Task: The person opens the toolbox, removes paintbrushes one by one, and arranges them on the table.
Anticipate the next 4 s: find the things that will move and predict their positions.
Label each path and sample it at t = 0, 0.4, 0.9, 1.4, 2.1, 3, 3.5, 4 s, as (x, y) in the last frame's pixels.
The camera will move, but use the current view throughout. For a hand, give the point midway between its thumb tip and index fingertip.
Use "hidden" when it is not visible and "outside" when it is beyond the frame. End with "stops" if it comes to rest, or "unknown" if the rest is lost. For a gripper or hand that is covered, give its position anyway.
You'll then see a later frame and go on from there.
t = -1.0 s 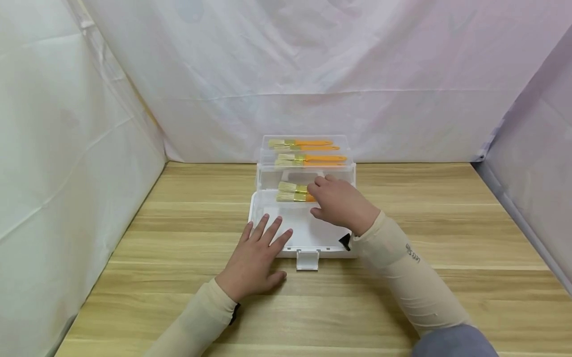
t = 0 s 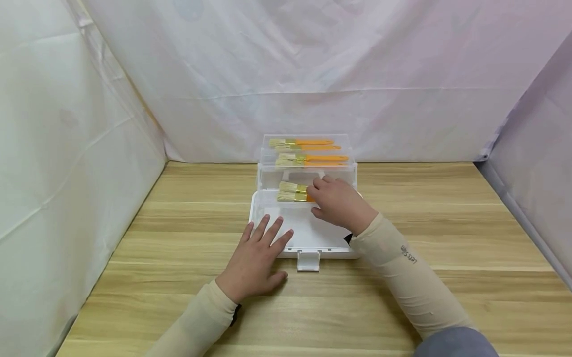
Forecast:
orange-handled paintbrush: (314, 198) (313, 199) (312, 200) (313, 202) (314, 200) (316, 195) (330, 186) (362, 178)
right hand: (316, 205) (315, 205) (314, 205) (316, 206) (314, 203) (319, 197) (339, 187) (371, 180)

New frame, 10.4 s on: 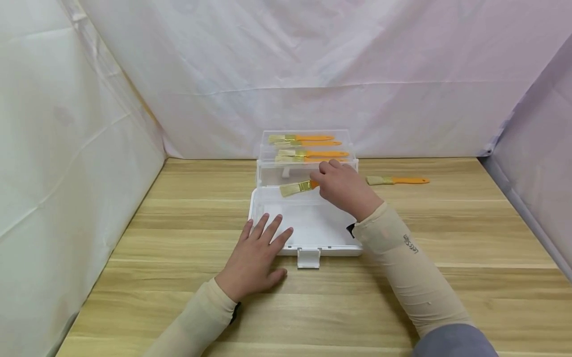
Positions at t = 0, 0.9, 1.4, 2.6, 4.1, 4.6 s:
orange-handled paintbrush: (316, 183) (324, 180) (339, 176) (403, 179) (403, 197) (400, 198)
right hand: (321, 184) (334, 180) (349, 177) (409, 182) (404, 190) (387, 165)

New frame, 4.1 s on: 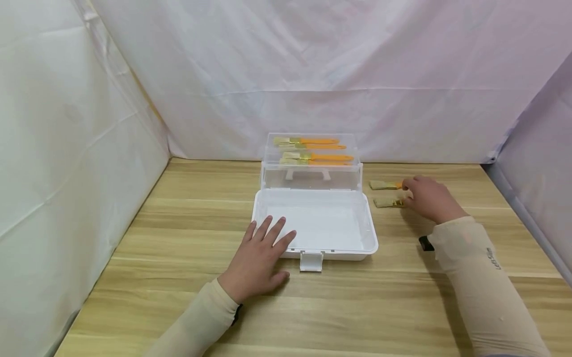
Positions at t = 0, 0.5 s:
right hand: (407, 195) (391, 170)

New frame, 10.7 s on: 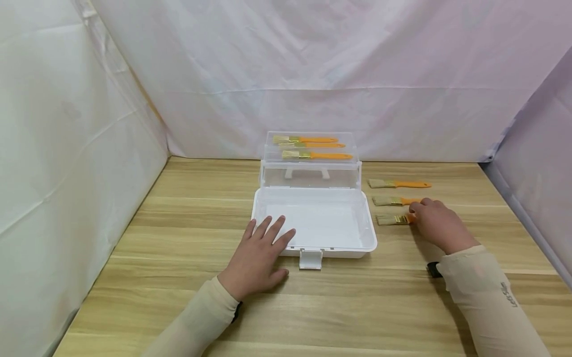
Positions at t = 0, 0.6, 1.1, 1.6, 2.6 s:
right hand: (416, 217) (403, 198) (385, 180) (350, 173) unknown

